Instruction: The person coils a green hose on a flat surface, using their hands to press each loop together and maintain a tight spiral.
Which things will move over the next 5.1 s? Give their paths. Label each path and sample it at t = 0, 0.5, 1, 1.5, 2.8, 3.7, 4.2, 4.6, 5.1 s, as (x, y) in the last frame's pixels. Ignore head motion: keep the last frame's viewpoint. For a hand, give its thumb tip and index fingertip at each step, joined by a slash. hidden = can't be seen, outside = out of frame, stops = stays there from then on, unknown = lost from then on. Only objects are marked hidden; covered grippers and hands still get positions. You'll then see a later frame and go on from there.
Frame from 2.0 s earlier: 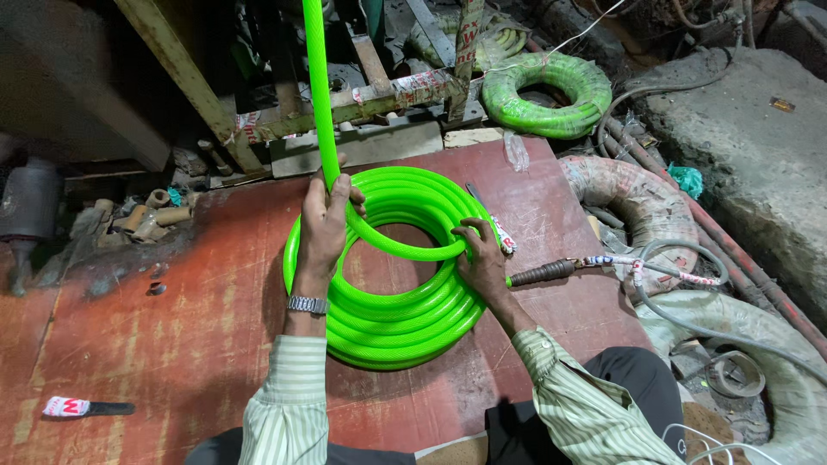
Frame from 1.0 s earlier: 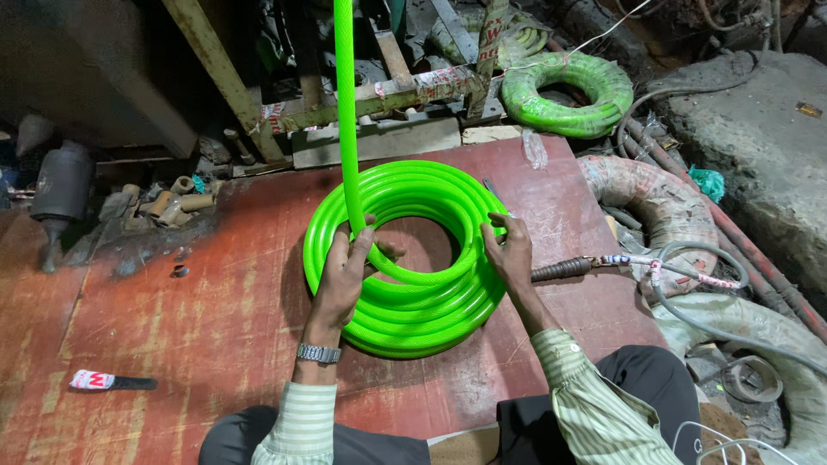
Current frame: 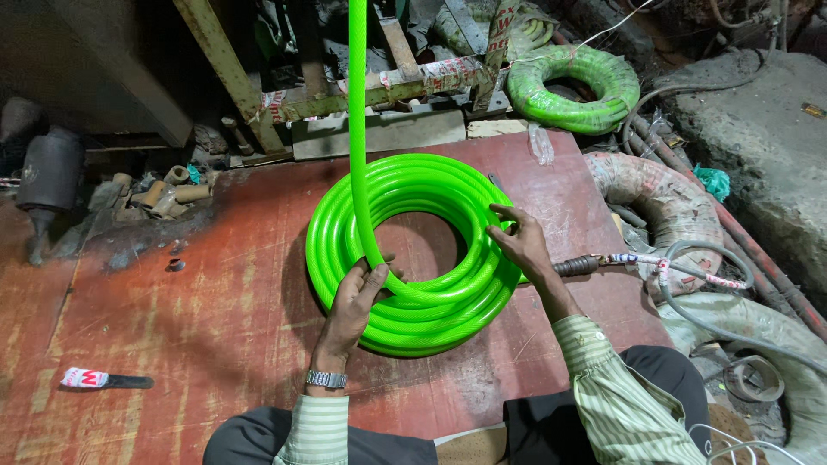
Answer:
left hand: (384, 268)/(392, 257) (377, 268)/(369, 244) (368, 268)/(351, 248) (362, 277)/(350, 254) (343, 251)/(325, 225) (346, 251)/(341, 220) (346, 250)/(328, 217) (346, 249)/(343, 226) (347, 249)/(343, 229)
right hand: (488, 229)/(491, 205) (487, 230)/(490, 208) (483, 235)/(490, 216) (478, 250)/(492, 224) (456, 280)/(492, 228) (533, 45)/(512, 35) (476, 46)/(490, 25) (483, 92)/(489, 66) (473, 131)/(478, 101)

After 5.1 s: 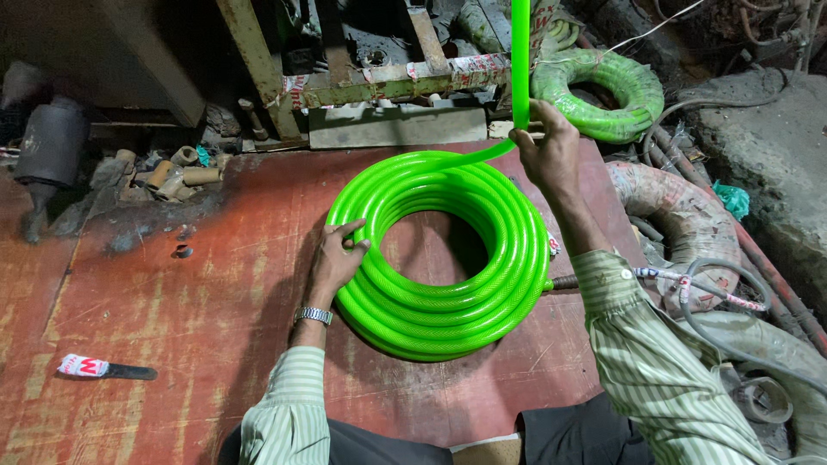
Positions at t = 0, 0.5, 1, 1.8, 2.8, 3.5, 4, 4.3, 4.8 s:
left hand: (366, 243)/(362, 223) (359, 238)/(360, 219) (359, 238)/(359, 220) (368, 255)/(359, 224) (371, 252)/(361, 227) (459, 144)/(450, 128) (480, 104)/(471, 89) (447, 144)/(449, 128) (438, 183)/(442, 164)
right hand: (511, 131)/(521, 100) (525, 154)/(529, 130) (520, 183)/(526, 164) (521, 215)/(527, 197) (524, 236)/(531, 218) (523, 248)/(517, 229) (522, 245)/(514, 230) (531, 245)/(516, 228) (543, 234)/(530, 209)

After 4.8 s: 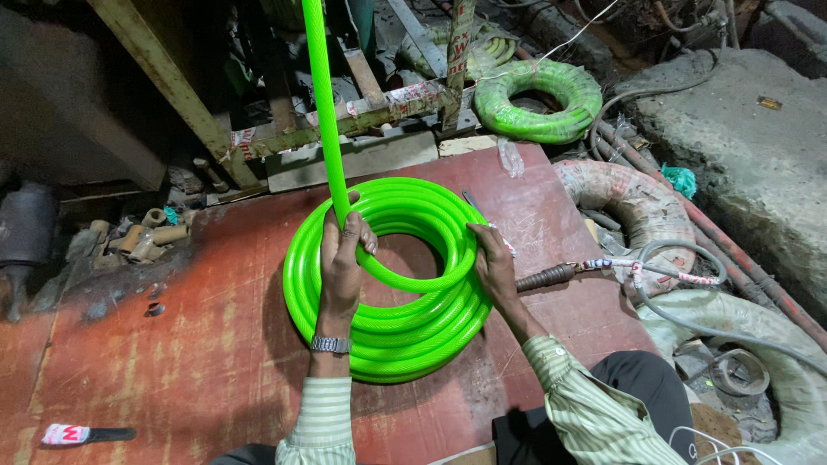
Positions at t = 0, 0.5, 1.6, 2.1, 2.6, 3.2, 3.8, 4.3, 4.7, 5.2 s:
bright green coiled hose: (389, 278) (389, 279) (388, 280) (387, 281) (384, 282) (385, 280) (387, 280) (386, 280) (382, 279) (372, 277)
left hand: (351, 214)/(357, 196) (369, 250)/(377, 230) (361, 293)/(372, 290) (344, 294)/(331, 269) (304, 293)/(308, 274) (304, 295)/(304, 282) (313, 298)/(289, 272) (306, 281)/(279, 258) (304, 281)/(289, 243) (304, 282)/(289, 249)
right hand: (482, 243)/(466, 222) (465, 258)/(478, 237) (464, 271)/(475, 249) (462, 271)/(474, 247) (454, 293)/(473, 254) (451, 294)/(471, 256) (449, 294)/(471, 256) (445, 290)/(470, 254) (334, 241)/(345, 230) (393, 54)/(388, 54)

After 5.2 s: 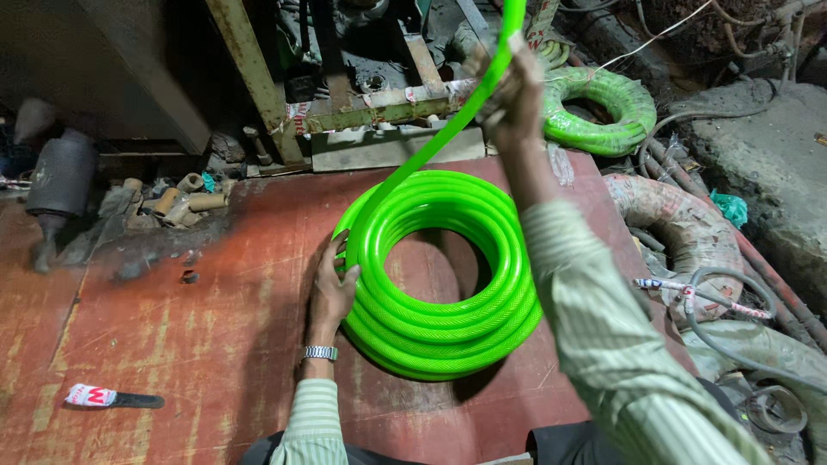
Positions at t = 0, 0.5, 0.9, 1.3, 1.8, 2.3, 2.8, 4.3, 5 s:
left hand: (356, 269)/(345, 233) (358, 265)/(345, 236) (357, 264)/(356, 246) (357, 264)/(357, 248) (357, 265)/(358, 248) (358, 267)/(357, 248) (357, 267)/(358, 251) (354, 264)/(356, 248) (365, 221)/(385, 200)

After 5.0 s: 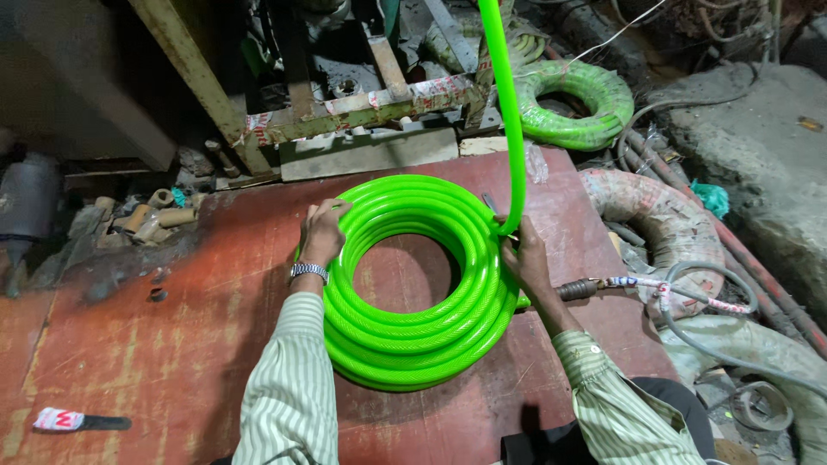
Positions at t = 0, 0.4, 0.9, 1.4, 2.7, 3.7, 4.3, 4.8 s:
left hand: (331, 229)/(351, 207) (321, 248)/(332, 230) (319, 271)/(323, 250) (324, 290)/(320, 268) (388, 167)/(377, 150) (373, 267)/(370, 249) (378, 295)/(376, 276) (379, 315)/(379, 295)
right hand: (503, 235)/(501, 220) (502, 242)/(500, 224) (504, 252)/(498, 232) (504, 272)/(506, 234) (512, 286)/(504, 249) (509, 263)/(519, 244) (499, 273)/(509, 249) (514, 265)/(522, 242)

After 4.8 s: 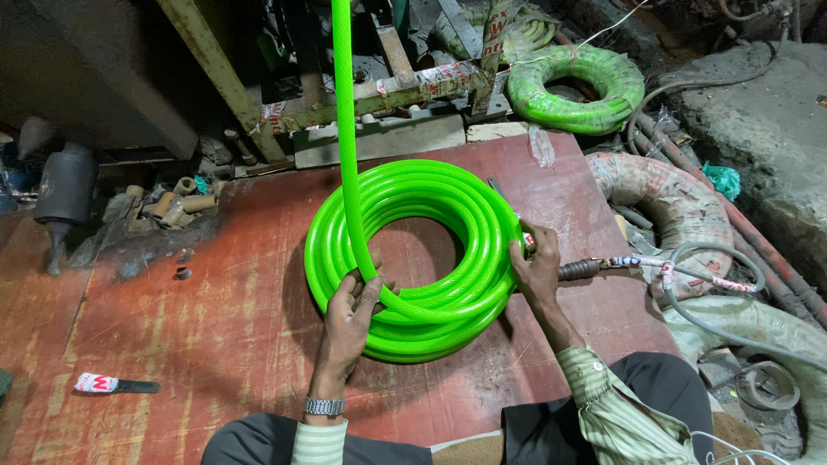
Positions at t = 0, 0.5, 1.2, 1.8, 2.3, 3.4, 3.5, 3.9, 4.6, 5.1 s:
bright green coiled hose: (413, 260) (413, 260) (413, 258) (412, 258) (410, 260) (407, 258) (407, 257) (401, 256) (393, 256) (400, 257)
left hand: (382, 280)/(383, 265) (361, 285)/(365, 272) (354, 295)/(353, 280) (328, 278)/(343, 291) (313, 269)/(310, 261) (322, 256)/(302, 236) (320, 256)/(304, 230) (319, 257)/(319, 226) (315, 254)/(300, 229) (316, 252)/(315, 235)
right hand: (515, 241)/(523, 219) (503, 249)/(511, 227) (501, 252)/(511, 231) (499, 253)/(512, 232) (479, 289)/(495, 257) (441, 296)/(449, 281) (424, 280)/(428, 269) (353, 174)/(357, 175) outside (422, 55)/(430, 42)

